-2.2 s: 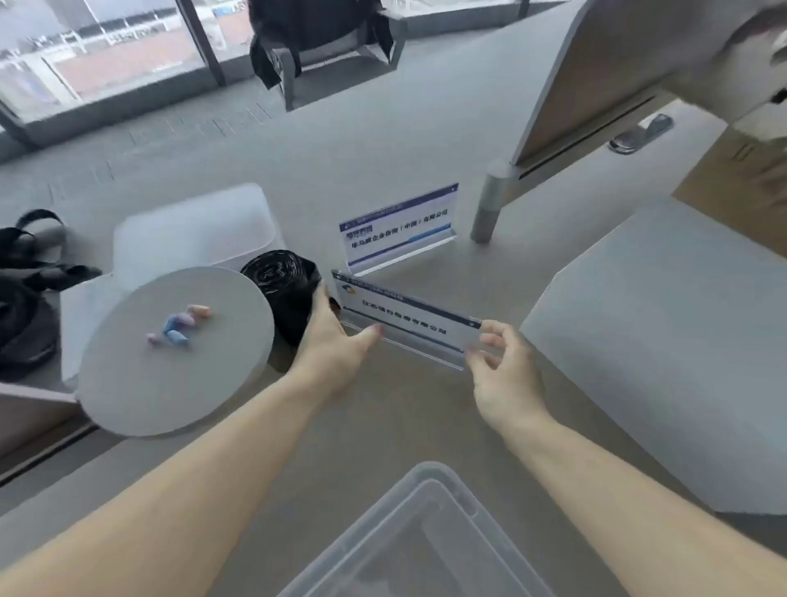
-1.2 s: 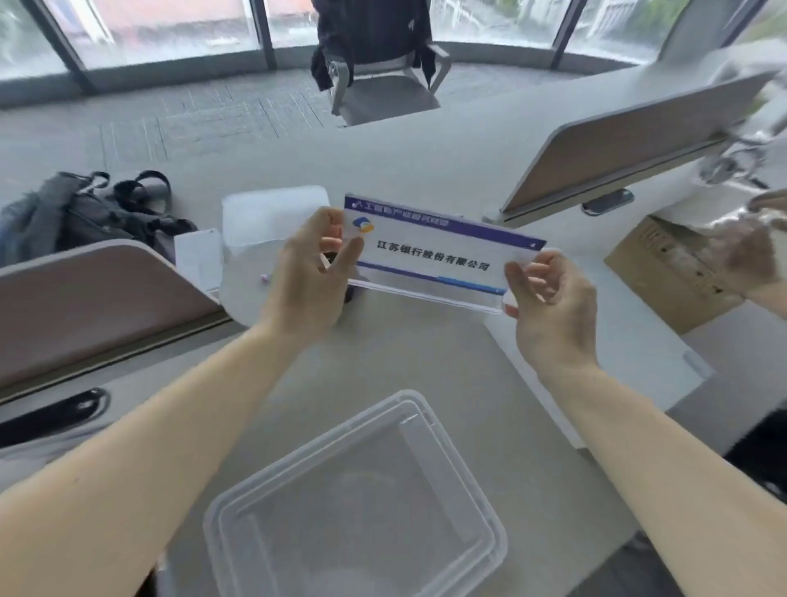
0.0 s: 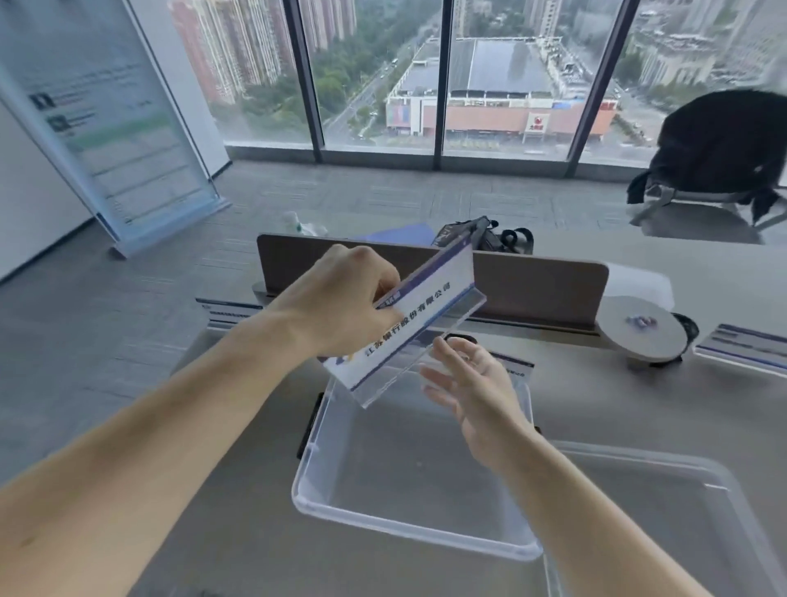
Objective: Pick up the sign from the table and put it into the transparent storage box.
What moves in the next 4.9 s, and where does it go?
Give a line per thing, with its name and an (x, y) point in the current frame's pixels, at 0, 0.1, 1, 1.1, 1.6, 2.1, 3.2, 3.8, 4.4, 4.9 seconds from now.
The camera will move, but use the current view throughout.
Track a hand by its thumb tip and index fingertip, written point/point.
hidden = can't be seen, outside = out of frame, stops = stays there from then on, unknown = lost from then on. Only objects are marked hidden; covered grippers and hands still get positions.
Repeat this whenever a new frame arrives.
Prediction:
acrylic name sign with blue and yellow logo: (408, 320) (399, 335) (358, 416) (363, 402) (357, 405) (354, 396) hidden hidden hidden hidden
left hand: (406, 305)/(400, 313) (396, 310)/(385, 325) (349, 424)/(345, 423) (348, 428)/(351, 426) (335, 436)/(342, 433) (341, 427)/(340, 403) outside outside (731, 331)/(714, 329) (721, 323)/(706, 324)
right hand: (434, 342)/(439, 342) (407, 346)/(398, 347) (368, 451)/(371, 441) (364, 453)/(365, 455) (359, 454)/(357, 456) (359, 450)/(359, 454) outside outside outside outside

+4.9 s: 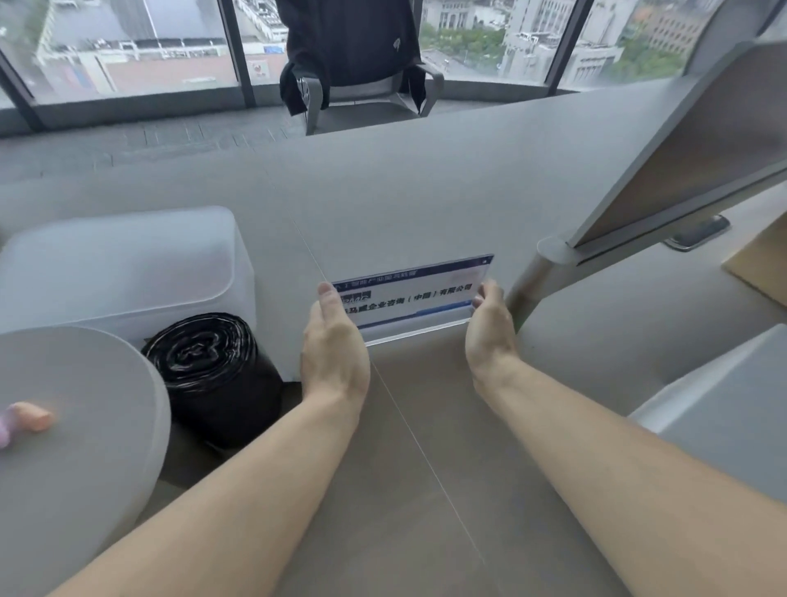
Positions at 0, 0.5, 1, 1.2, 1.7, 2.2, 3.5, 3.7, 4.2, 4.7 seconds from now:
acrylic name sign with KPMG logo: (412, 299) (411, 435) outside outside hidden hidden hidden hidden hidden hidden
left hand: (318, 285)/(320, 285) (339, 456)/(336, 463) outside outside unknown
right hand: (490, 283)/(462, 281) (504, 430)/(491, 406) outside outside unknown

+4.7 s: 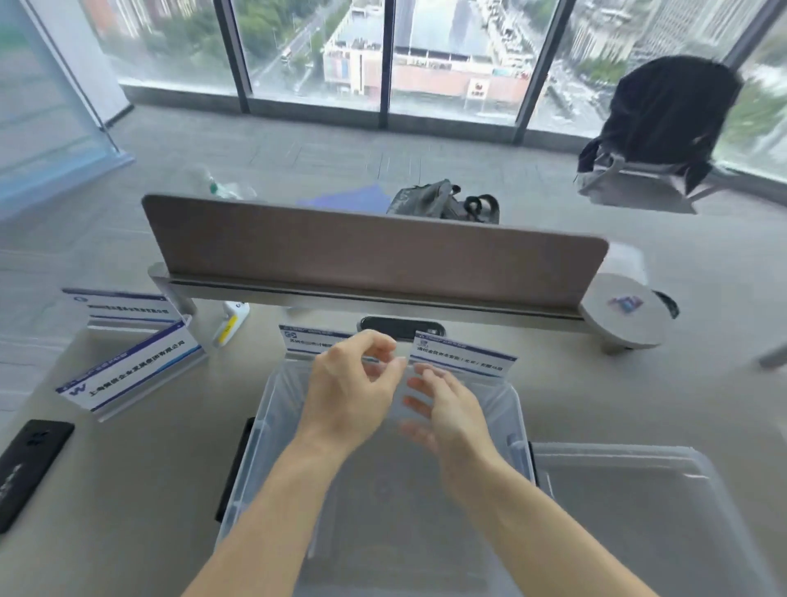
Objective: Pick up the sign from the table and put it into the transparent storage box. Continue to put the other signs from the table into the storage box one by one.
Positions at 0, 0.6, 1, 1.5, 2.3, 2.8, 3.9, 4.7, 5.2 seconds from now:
acrylic name sign with dark purple square logo: (462, 358) (462, 358) (465, 356) (474, 342) (461, 269) (369, 353) (367, 477) (352, 475) (352, 478)
left hand: (399, 357)/(397, 351) (435, 314)/(434, 301) (427, 343)/(436, 331) (437, 326)/(432, 331) (470, 230)/(461, 246) (382, 297)/(343, 324) (364, 461)/(353, 471) (364, 455)/(336, 475) (303, 291)/(302, 314)
right hand: (426, 374)/(410, 368) (538, 306)/(539, 300) (500, 360)/(493, 345) (519, 338)/(512, 331) (494, 303)/(472, 287) (402, 367)/(392, 367) (382, 492)/(379, 504) (369, 492)/(355, 482) (385, 346)/(388, 328)

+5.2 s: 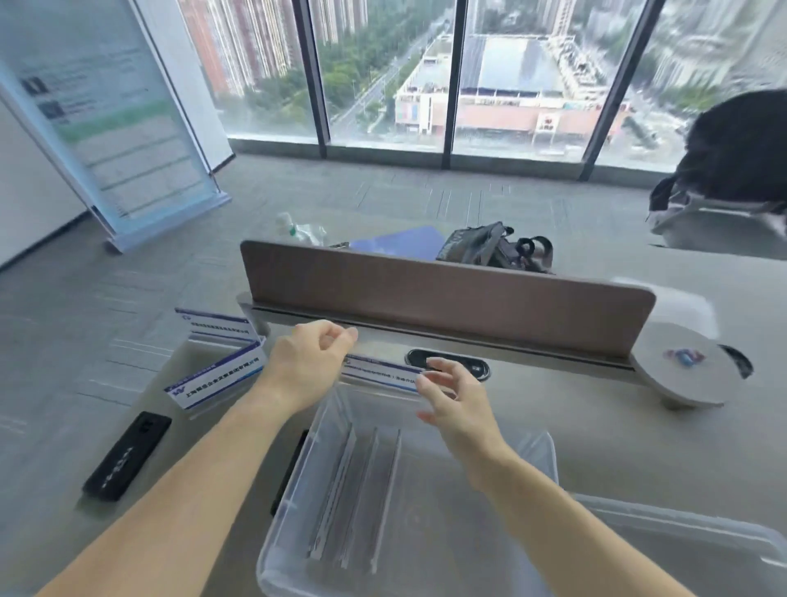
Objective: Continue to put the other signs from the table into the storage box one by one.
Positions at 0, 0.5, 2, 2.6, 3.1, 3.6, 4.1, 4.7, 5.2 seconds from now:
acrylic name sign with blue diamond logo: (379, 375) (379, 375) (414, 294) (459, 440) (431, 508) (414, 506) (412, 505) hidden hidden
left hand: (354, 327)/(352, 346) (322, 281)/(326, 302) (388, 281)/(372, 290) (461, 385)/(461, 414) (427, 483)/(415, 498) (421, 483)/(408, 495) (422, 484)/(405, 495) (199, 362)/(198, 355) (184, 395)/(174, 376)
right hand: (419, 379)/(424, 363) (393, 306)/(401, 299) (440, 299)/(483, 259) (488, 455)/(461, 436) (439, 508)/(447, 505) (428, 521)/(413, 523) (425, 522)/(407, 511) (298, 364)/(302, 347) (241, 359)/(260, 333)

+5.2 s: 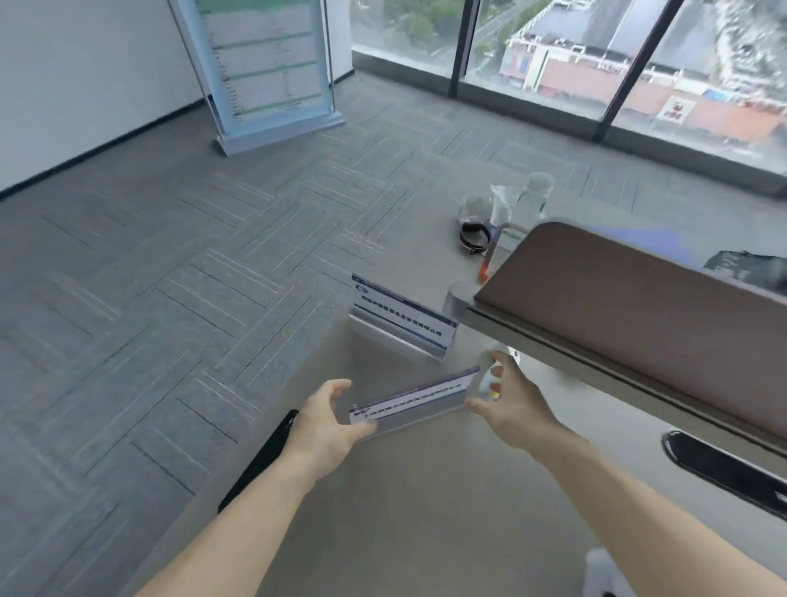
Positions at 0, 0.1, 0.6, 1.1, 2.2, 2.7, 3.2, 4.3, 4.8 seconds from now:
acrylic name sign with W logo: (414, 401) (416, 399) (421, 336) outside outside outside outside hidden hidden
left hand: (374, 428)/(353, 385) (372, 423)/(366, 401) (376, 340)/(381, 340) (706, 351)/(661, 359) outside outside outside (626, 360)/(622, 357) (363, 295)/(343, 253)
right hand: (467, 400)/(486, 359) (462, 396)/(476, 358) (478, 324)/(485, 336) outside outside outside outside outside (452, 345)/(467, 332)

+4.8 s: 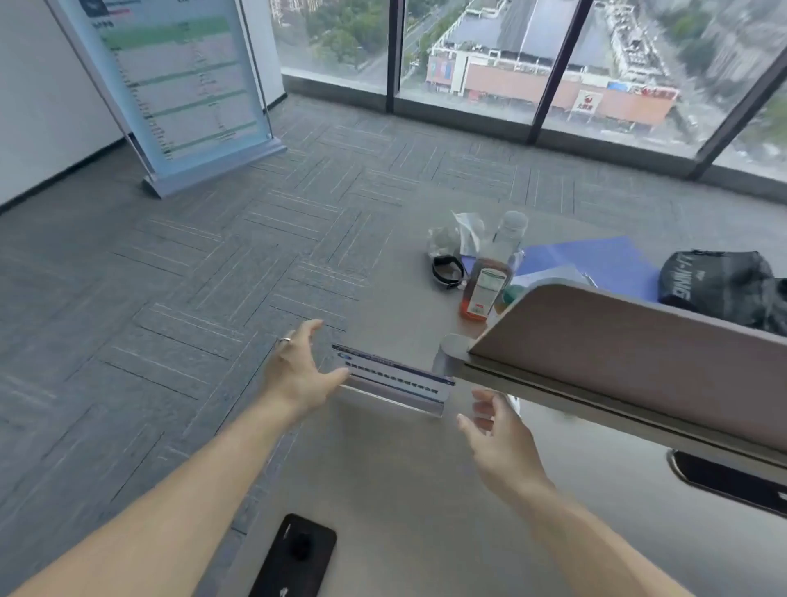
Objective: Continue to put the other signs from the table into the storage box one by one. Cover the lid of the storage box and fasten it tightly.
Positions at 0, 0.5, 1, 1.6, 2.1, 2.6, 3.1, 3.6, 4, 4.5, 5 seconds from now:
acrylic name sign with round blue logo: (392, 379) (393, 381) (548, 380) hidden hidden outside outside outside outside stops
left hand: (350, 372)/(319, 324) (352, 366)/(349, 374) (468, 318)/(426, 354) unknown
right hand: (458, 415)/(469, 394) (437, 386)/(443, 385) (666, 398)/(625, 414) unknown

